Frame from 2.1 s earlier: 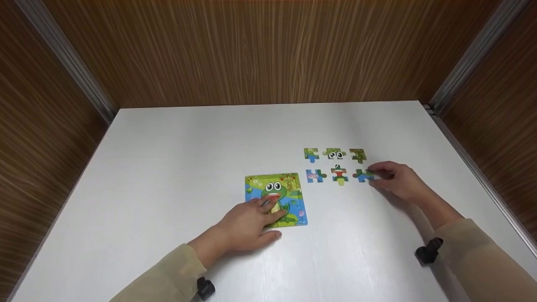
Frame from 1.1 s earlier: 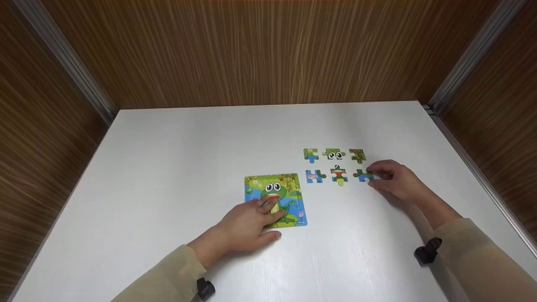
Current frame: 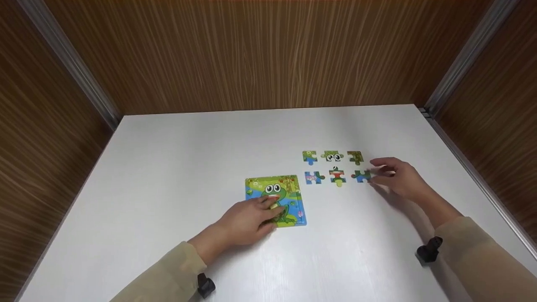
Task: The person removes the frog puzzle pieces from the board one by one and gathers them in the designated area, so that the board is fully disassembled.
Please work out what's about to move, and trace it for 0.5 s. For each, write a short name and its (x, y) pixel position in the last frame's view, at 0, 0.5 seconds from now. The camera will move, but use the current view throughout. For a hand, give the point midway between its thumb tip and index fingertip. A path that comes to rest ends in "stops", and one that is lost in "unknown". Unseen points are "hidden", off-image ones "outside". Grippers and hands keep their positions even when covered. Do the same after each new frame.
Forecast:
left hand: (285, 214) (263, 211)
right hand: (375, 169) (365, 162)

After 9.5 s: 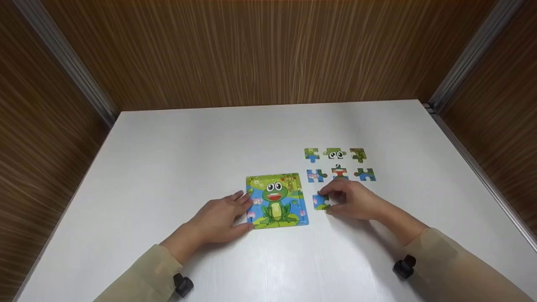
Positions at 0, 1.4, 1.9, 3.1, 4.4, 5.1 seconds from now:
right hand: (328, 201) (315, 194) (286, 206) (283, 210) stops

